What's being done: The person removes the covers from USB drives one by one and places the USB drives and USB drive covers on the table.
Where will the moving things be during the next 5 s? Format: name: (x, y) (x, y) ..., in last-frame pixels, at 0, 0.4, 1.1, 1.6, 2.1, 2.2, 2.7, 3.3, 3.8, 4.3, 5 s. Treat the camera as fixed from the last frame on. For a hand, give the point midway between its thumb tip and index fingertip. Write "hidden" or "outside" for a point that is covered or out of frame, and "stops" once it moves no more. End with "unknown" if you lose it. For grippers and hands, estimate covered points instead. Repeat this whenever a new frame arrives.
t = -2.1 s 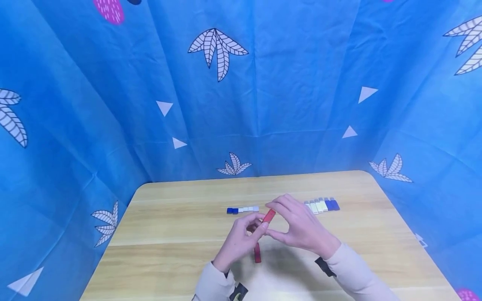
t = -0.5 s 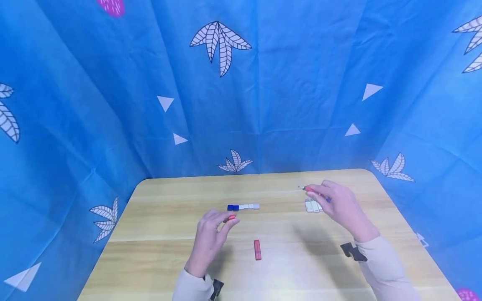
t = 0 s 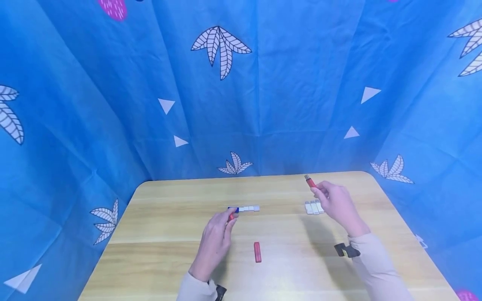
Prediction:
red USB drive: (310, 182) (309, 185) (305, 198) (303, 207) stops
red USB cover: (232, 217) (234, 218) (236, 220) (237, 221) (240, 223) (240, 223) (241, 225) hidden hidden hidden (261, 205)
left hand: (233, 214) (235, 215) (236, 221) (236, 222) (238, 224) (239, 225) (240, 227) (244, 228) (244, 227) (247, 228) (261, 208)
right hand: (311, 190) (308, 195) (304, 207) (303, 215) (306, 218) (307, 218) (298, 216) (298, 217) (298, 212) stops

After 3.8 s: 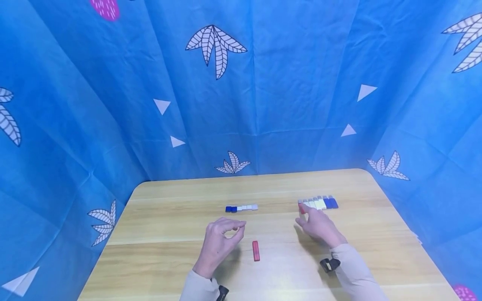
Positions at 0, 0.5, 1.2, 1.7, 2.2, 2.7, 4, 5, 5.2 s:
left hand: (242, 227) (244, 228) (258, 207) (263, 204) (262, 207) (260, 206) (200, 240) (198, 253) (200, 254)
right hand: (295, 211) (295, 211) (297, 212) (301, 212) (303, 212) (300, 209) (262, 225) (251, 253) (252, 251)

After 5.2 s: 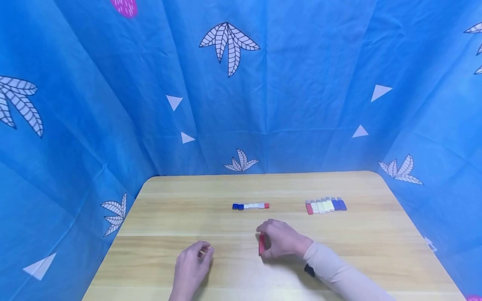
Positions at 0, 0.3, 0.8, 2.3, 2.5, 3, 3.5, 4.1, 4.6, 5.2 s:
red USB drive: (261, 242) (262, 226) (265, 213) (274, 234) (276, 235) (279, 237) (320, 193) (309, 184) (308, 191) (303, 203)
red USB cover: (261, 253) (262, 235) (263, 223) (267, 236) (269, 237) (272, 238) hidden hidden hidden (240, 229)
left hand: (207, 249) (215, 243) (246, 227) (269, 240) (271, 242) (272, 244) unknown
right hand: (259, 249) (257, 230) (260, 217) (271, 236) (273, 237) (275, 238) (317, 200) (311, 190) (308, 198) (302, 210)

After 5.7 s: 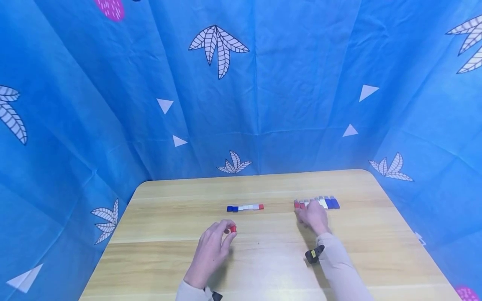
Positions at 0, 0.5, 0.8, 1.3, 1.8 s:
red USB cover: (233, 229) (239, 223) (247, 217) (259, 204) (269, 200)
left hand: (232, 232) (239, 226) (247, 219) (258, 207) (267, 203)
right hand: (296, 215) (295, 207) (292, 208) (305, 189) (314, 185)

